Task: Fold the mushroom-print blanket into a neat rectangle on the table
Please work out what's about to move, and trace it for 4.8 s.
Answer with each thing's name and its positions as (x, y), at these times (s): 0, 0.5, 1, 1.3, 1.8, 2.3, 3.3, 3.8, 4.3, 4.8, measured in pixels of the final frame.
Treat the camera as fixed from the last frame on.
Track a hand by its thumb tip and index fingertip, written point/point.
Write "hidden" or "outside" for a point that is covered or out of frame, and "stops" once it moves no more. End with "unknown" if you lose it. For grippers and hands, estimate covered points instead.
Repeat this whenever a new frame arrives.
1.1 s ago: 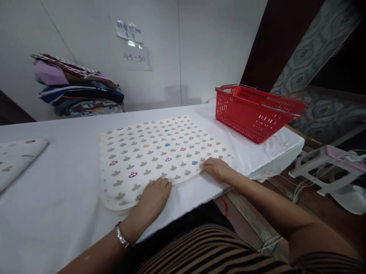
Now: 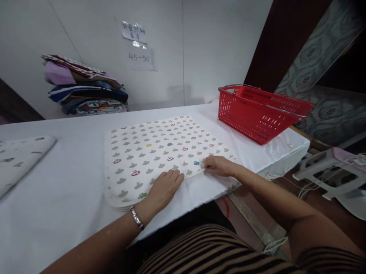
mushroom-print blanket: (161, 152) (161, 152) (162, 152) (162, 152) (162, 153) (160, 152) (158, 153) (159, 152) (164, 153) (168, 156)
left hand: (174, 180)/(180, 180) (179, 178)/(182, 178) (179, 177)/(183, 177) (179, 177)/(182, 177) (180, 180)/(185, 177) (181, 181)/(183, 182) (178, 181)/(184, 180) (175, 182)/(184, 180) (185, 184)/(190, 183) (186, 189)/(189, 185)
right hand: (209, 169)/(208, 172) (204, 171)/(201, 172) (198, 171)/(196, 173) (198, 172)/(195, 173) (199, 173)/(197, 175) (199, 174)/(196, 173) (228, 155)/(232, 158) (225, 153)/(231, 155) (231, 153)/(234, 155) (199, 182)/(190, 171)

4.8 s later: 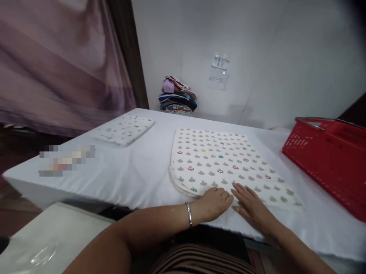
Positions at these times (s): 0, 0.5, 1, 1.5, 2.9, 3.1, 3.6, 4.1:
left hand: (225, 202)/(228, 200) (186, 193)/(190, 183) (176, 180)/(173, 174) (175, 183)/(171, 171) (172, 183)/(172, 180) (171, 183)/(171, 180) (175, 156)/(173, 164) (178, 145)/(175, 147)
right hand: (239, 204)/(233, 188) (222, 203)/(215, 188) (183, 188)/(182, 187) (184, 183)/(182, 183) (180, 197)/(175, 194) (182, 196)/(175, 191) (183, 195)/(174, 184) (182, 195)/(180, 183)

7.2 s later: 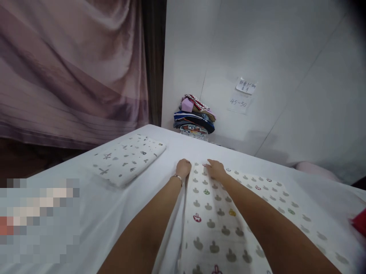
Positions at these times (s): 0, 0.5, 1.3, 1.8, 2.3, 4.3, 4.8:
mushroom-print blanket: (247, 221) (246, 215) (247, 215) (247, 216) (251, 223) (246, 237) (240, 228)
left hand: (189, 166)/(190, 165) (189, 163)/(187, 161) (189, 165)/(189, 164) (189, 162)/(189, 165) (189, 166)/(188, 166) (192, 198)/(182, 190) unknown
right hand: (206, 164)/(206, 162) (206, 164)/(205, 166) (193, 166)/(192, 165) (193, 166)/(192, 165) (193, 181)/(192, 173) outside outside

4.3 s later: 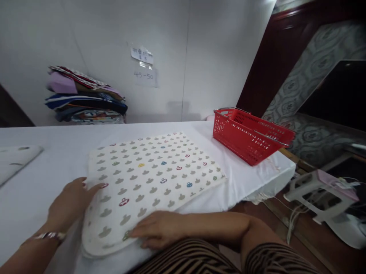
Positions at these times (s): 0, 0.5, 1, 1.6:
mushroom-print blanket: (152, 177) (152, 174) (156, 174) (160, 174)
right hand: (137, 255)/(123, 246) (233, 178)/(225, 171) (226, 178)/(216, 176) (226, 181)/(217, 179)

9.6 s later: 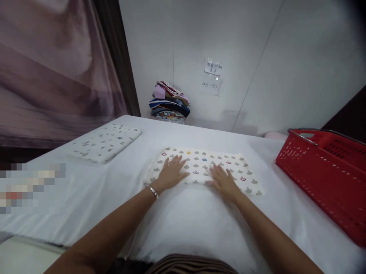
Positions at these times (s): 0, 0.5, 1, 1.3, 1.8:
mushroom-print blanket: (204, 168) (201, 167) (192, 178) (191, 181) (191, 183)
left hand: (185, 172)/(183, 161) (169, 182)/(174, 170) (137, 169)/(147, 160) (138, 165)/(143, 155) (151, 156)/(144, 153)
right hand: (213, 181)/(213, 170) (241, 175)/(244, 167) (240, 205)/(248, 185) (244, 191)/(245, 180) (229, 182)/(227, 178)

